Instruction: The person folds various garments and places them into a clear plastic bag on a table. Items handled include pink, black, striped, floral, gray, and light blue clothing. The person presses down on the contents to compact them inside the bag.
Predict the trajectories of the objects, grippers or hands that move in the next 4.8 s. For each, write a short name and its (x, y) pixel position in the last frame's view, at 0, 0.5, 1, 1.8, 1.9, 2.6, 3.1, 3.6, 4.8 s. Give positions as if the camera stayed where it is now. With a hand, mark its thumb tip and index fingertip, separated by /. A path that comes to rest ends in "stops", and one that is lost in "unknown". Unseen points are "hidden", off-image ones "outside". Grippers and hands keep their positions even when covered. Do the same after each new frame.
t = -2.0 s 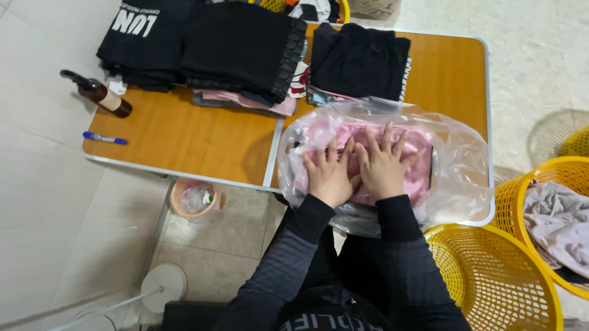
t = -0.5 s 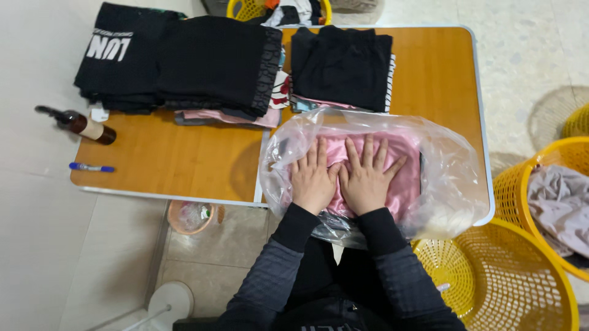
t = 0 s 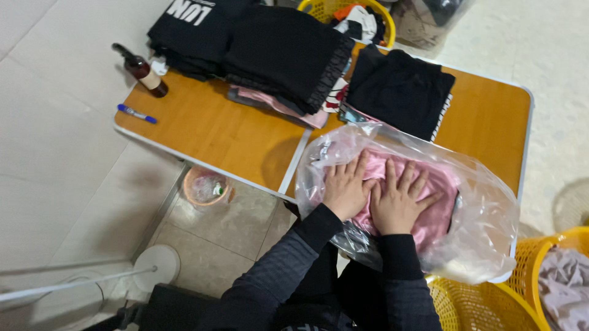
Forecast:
black patterned garments: (287, 57) (287, 57) (287, 57) (287, 57) (287, 57) (287, 57) (291, 55) (258, 108) (263, 123)
white garment with red flowers: (336, 95) (336, 95) (336, 95) (336, 95) (336, 95) (336, 95) (345, 87) (324, 113) (329, 128)
pale pink garment: (281, 109) (281, 109) (281, 109) (281, 109) (281, 109) (281, 109) (290, 106) (266, 162) (277, 181)
gray garment: (248, 100) (248, 100) (248, 100) (248, 100) (248, 100) (248, 100) (268, 112) (234, 174) hidden
left hand: (376, 180)/(364, 148) (373, 179)/(362, 149) (365, 222)/(375, 212) (289, 115)/(292, 57) (288, 116)/(293, 59) (238, 102)/(210, 84) (244, 102)/(238, 97) (230, 171)/(221, 168) (287, 138)/(289, 119)
right hand: (374, 183)/(391, 161) (373, 184)/(389, 162) (376, 184)/(388, 159) (377, 181)/(393, 161) (376, 180)/(393, 161) (376, 175)/(393, 154) (378, 175)/(395, 153) (379, 176)/(395, 158) (387, 185)/(403, 166)

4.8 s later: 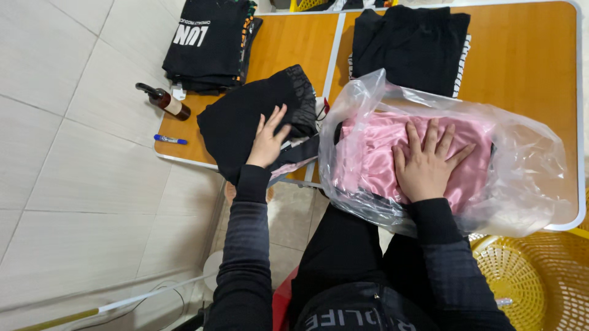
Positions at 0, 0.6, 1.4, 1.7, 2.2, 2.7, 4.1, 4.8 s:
clear plastic bag: (440, 158) (440, 158) (440, 158) (440, 158) (440, 158) (440, 158) (440, 158) (425, 156)
black patterned garments: (256, 120) (237, 110) (212, 132) (204, 163) (397, 148) (467, 164) (417, 170) (423, 159)
left hand: (288, 127)/(286, 108) (229, 123)/(240, 115) (235, 160)/(236, 144) (194, 193)/(214, 162) (290, 150)/(327, 115) (489, 209)/(526, 175) (392, 175)/(390, 153) (306, 146)/(302, 146)
right hand: (396, 147)/(410, 123) (367, 159)/(365, 152) (221, 160)/(220, 130) (231, 211)/(226, 164) (380, 224)/(394, 185) (509, 212)/(521, 209) (427, 179)/(457, 159) (380, 176)/(397, 142)

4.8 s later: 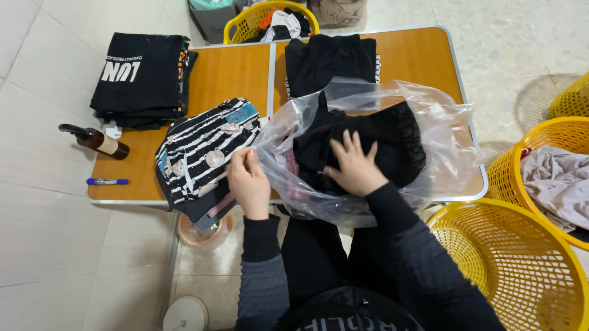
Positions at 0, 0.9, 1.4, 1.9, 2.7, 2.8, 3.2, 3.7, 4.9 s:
clear plastic bag: (364, 152) (371, 146) (363, 144) (366, 149) (375, 155) (374, 152) (370, 143) stops
black patterned garments: (359, 149) (350, 141) (354, 147) (354, 140) (365, 152) (365, 147) (360, 146) (365, 144) (365, 144)
left hand: (253, 149)/(249, 151) (261, 125)/(261, 124) (276, 143)/(261, 128) (344, 178)/(340, 154) (337, 175)/(322, 156) (335, 160)/(319, 151) (319, 148)/(302, 118) (363, 155)/(341, 123) (252, 147)/(229, 119)
right hand: (327, 172)/(335, 139) (303, 125)/(301, 115) (301, 169)/(296, 141) (396, 138)/(407, 106) (417, 170)/(427, 127) (412, 163)/(425, 120) (375, 175)/(392, 119) (355, 164)/(379, 123) (333, 156)/(347, 129)

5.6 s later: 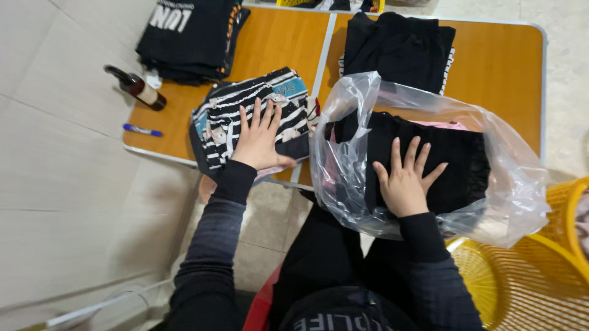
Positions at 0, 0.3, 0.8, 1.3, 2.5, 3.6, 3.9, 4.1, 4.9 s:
black and white striped garment bundle: (250, 121) (249, 121) (235, 121) (227, 137) (266, 172) (429, 169) (424, 170) (423, 162) (429, 172)
left hand: (291, 162)/(274, 110) (284, 139)/(284, 114) (253, 121)/(258, 118) (248, 159)/(245, 128) (218, 192)/(198, 184) (382, 225)/(402, 198) (470, 202)/(471, 165) (468, 196)/(475, 158) (405, 158)/(402, 136)
right hand: (376, 167)/(398, 142) (377, 168)/(398, 143) (268, 181)/(266, 154) (277, 110)/(257, 116) (304, 147)/(298, 144) (460, 166)/(459, 152) (458, 164)/(460, 150) (460, 160)/(494, 127) (464, 223)/(488, 210)

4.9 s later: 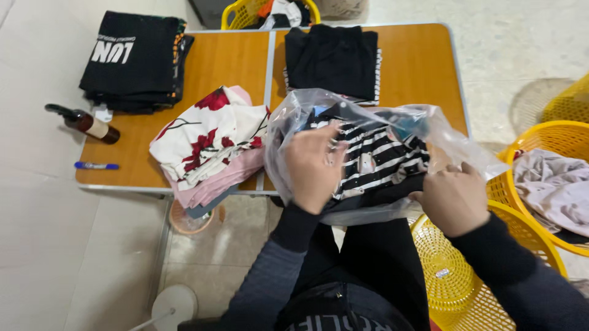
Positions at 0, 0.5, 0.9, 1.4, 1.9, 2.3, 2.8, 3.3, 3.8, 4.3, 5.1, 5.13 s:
clear plastic bag: (373, 156) (374, 154) (363, 156) (364, 155) (367, 149) (377, 157) (369, 151) (356, 148) (362, 151) (367, 153) (373, 153) (374, 153)
black and white striped garment bundle: (368, 158) (368, 158) (358, 158) (360, 153) (360, 153) (366, 159) (358, 153) (350, 143) (351, 148) (358, 145) stops
left hand: (344, 148)/(337, 128) (275, 149)/(269, 148) (267, 142)/(271, 151) (282, 131)/(281, 116) (325, 171)/(319, 160) (335, 195)/(349, 163) (341, 192)/(338, 156) (328, 147)/(329, 143) (356, 172)/(336, 156) (378, 164)/(355, 121) (398, 202)/(414, 162) (396, 204)/(410, 166)
right hand: (410, 198)/(428, 183) (302, 173)/(305, 132) (302, 172)/(303, 141) (294, 165)/(310, 123) (348, 152)/(350, 126) (406, 200)/(402, 169) (404, 185)/(403, 170) (397, 180)/(402, 168) (403, 153)/(398, 143) (384, 152)/(421, 118) (417, 210)/(419, 207) (418, 213)/(420, 210)

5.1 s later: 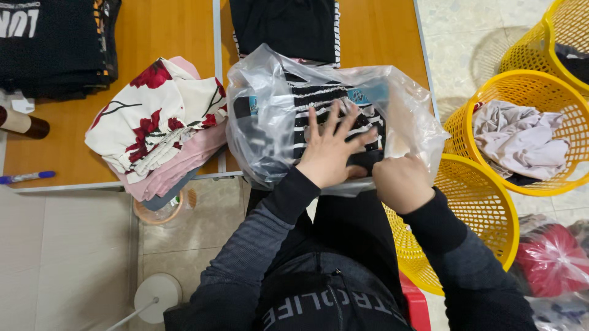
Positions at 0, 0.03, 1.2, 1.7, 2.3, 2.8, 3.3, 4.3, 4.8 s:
clear plastic bag: (336, 124) (336, 123) (311, 119) stops
white garment with red flowers: (156, 118) (156, 118) (156, 118) (133, 112) (138, 104) (144, 102) (145, 102) (134, 101) (120, 106)
pale pink garment: (177, 164) (177, 164) (177, 164) (177, 164) (174, 143) (177, 136) (166, 144) stops
left hand: (364, 175)/(378, 132) (362, 177)/(375, 136) (148, 124)/(138, 123) (172, 132)/(142, 112) (154, 122)/(139, 111) (181, 135)/(147, 113) (174, 129)/(148, 112) (133, 121)/(137, 118) (160, 122)/(132, 102)
right hand: (383, 181)/(385, 179) (384, 185)/(386, 181) (297, 136)/(298, 116) (300, 137)/(294, 106) (195, 150)/(210, 134) (197, 132)/(197, 125) (179, 148)/(213, 117) (177, 88)/(190, 87) (149, 80)/(151, 74)

